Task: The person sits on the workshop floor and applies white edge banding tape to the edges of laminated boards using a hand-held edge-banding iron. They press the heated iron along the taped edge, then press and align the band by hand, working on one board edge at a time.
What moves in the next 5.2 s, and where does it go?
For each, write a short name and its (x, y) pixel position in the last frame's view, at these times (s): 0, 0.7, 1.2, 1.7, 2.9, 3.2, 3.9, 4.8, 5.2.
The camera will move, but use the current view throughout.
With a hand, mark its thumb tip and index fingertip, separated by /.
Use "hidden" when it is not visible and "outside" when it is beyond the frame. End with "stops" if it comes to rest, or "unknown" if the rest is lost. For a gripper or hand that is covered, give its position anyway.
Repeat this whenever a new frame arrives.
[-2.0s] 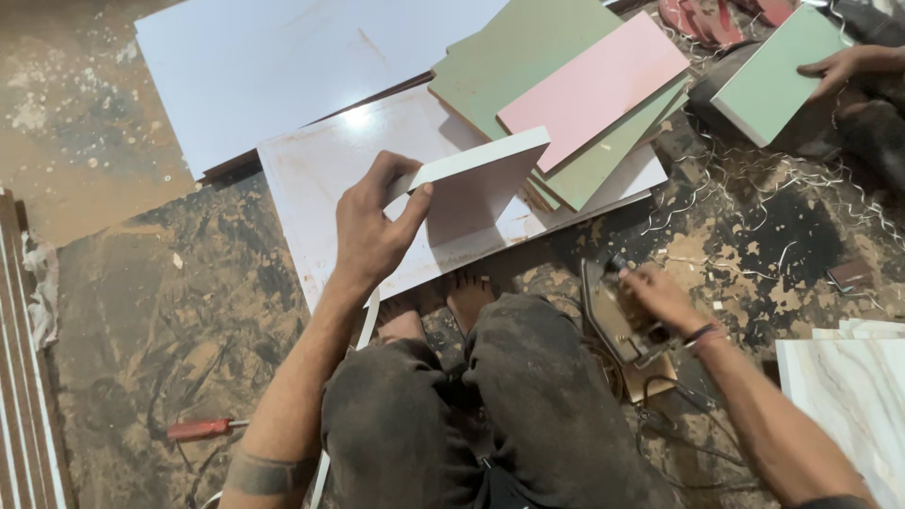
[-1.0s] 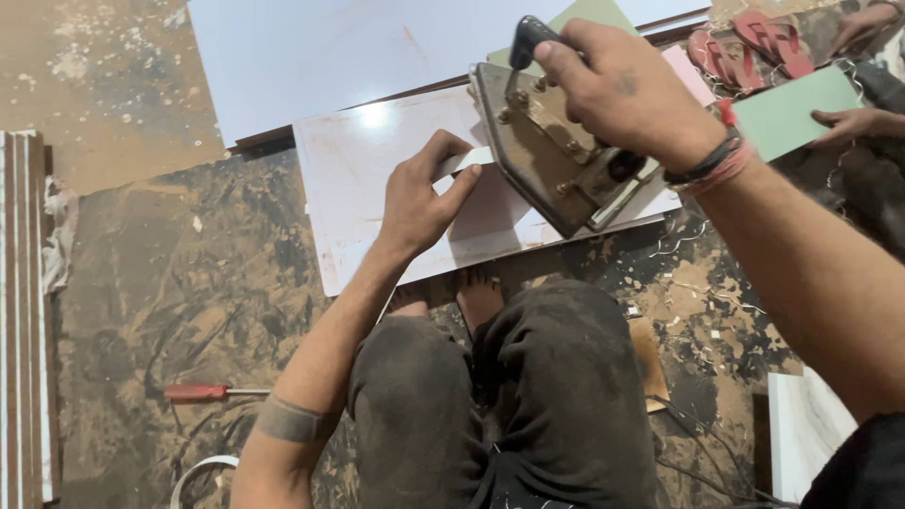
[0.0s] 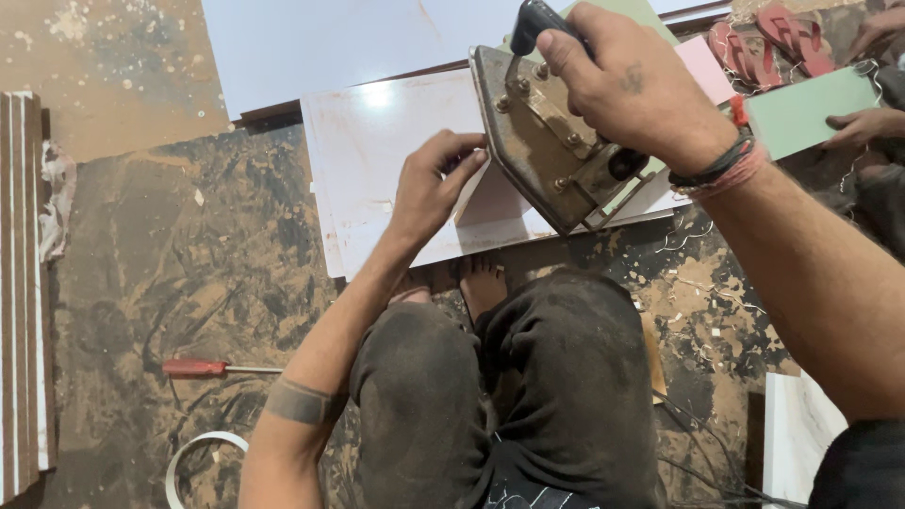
metal iron with black handle: (559, 130) (628, 120) (507, 119) (625, 115) (698, 210) (629, 326) stops
white-edged laminated board: (495, 195) (523, 178) (486, 202) (522, 174) (525, 181) (528, 167) (526, 172) (513, 191) (518, 194)
white edge banding tape: (209, 438) (209, 438) (209, 438) (209, 438) (404, 275) (429, 238) (396, 283) (220, 418) (219, 428)
left hand: (483, 159)/(483, 141) (487, 163)/(485, 141) (473, 164)/(472, 153) (487, 157)/(483, 134) (467, 160)/(467, 141) (475, 158)/(477, 149) (479, 158)/(483, 133) (486, 176)/(483, 164) (485, 179)/(488, 161)
right hand: (544, 36)/(566, 54) (636, 30)/(656, 41) (498, 45)/(526, 46) (611, 50)/(634, 42) (693, 191)/(684, 180) (619, 321)/(623, 305) (546, 97)/(544, 93) (432, 114)/(451, 87) (453, 149)/(459, 107)

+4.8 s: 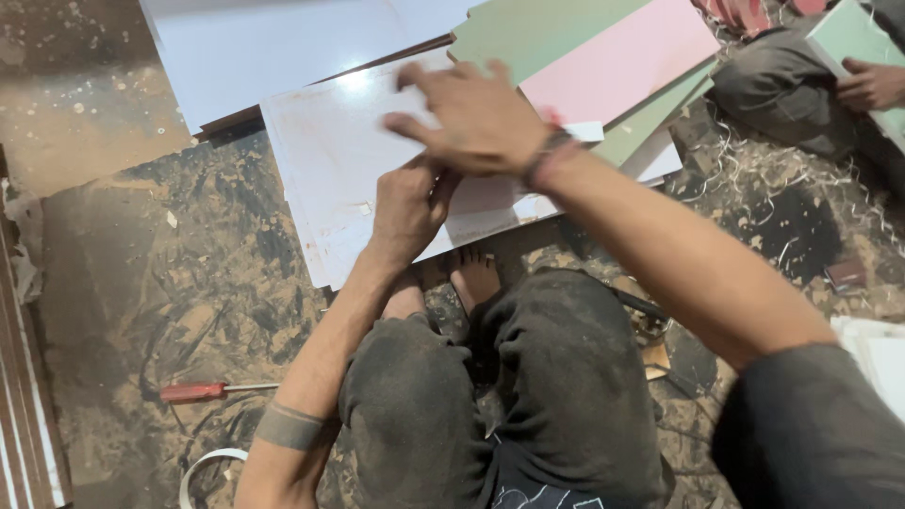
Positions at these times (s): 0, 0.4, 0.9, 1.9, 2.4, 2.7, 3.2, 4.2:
metal iron with black handle: (636, 311) (636, 311) (636, 311) (636, 311) (636, 311) (636, 311) (608, 293) (479, 157)
white-edged laminated board: (488, 187) (494, 189) (420, 177) (422, 213) (455, 202) (462, 192) (467, 192) (440, 208)
white edge banding tape: (215, 455) (210, 478) (354, 196) (328, 215) (325, 211) (336, 210) (337, 216) (317, 231)
left hand: (458, 174)/(454, 162) (457, 177)/(458, 158) (359, 210)/(357, 194) (317, 221)/(314, 212) (447, 191)/(448, 181) (456, 183)/(456, 178) (470, 178)/(468, 173) (433, 196)/(430, 191)
right hand: (388, 121)/(408, 84) (414, 158)/(417, 108) (475, 156)/(479, 115) (495, 180)/(496, 162) (497, 178)/(494, 155) (596, 228)/(601, 221) (604, 279)/(610, 271) (472, 133)/(487, 123)

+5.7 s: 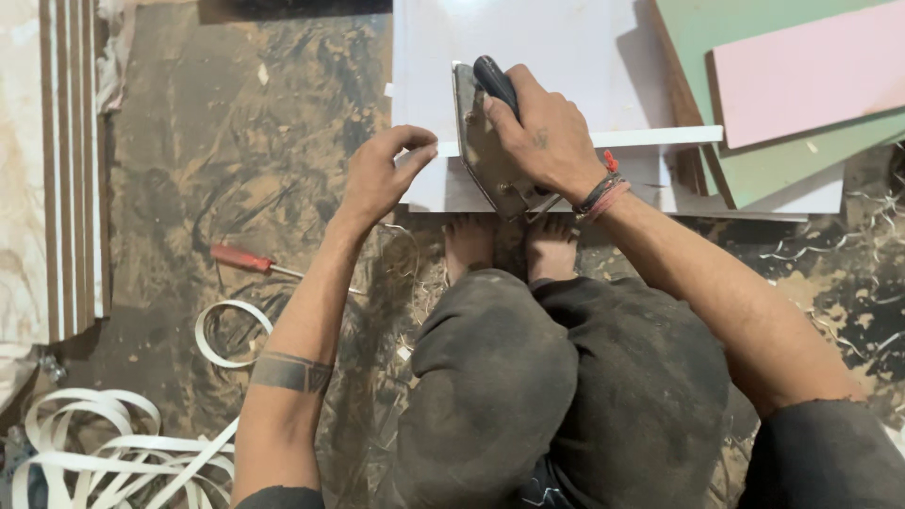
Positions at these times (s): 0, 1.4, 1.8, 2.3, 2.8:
metal iron with black handle: (495, 141) (458, 154) (471, 149) (538, 138) (660, 135)
white-edged laminated board: (594, 153) (589, 156) (589, 156) (570, 154) (589, 166)
white edge banding tape: (254, 314) (285, 294) (272, 329) stops
left hand: (433, 151)/(432, 140) (417, 189)/(408, 184) (436, 162)/(432, 125) (450, 162)/(446, 138) (545, 131)/(543, 112)
right hand: (491, 102)/(510, 94) (477, 104)/(500, 97) (480, 106)/(503, 97) (536, 96)/(554, 89) (661, 91)/(681, 90)

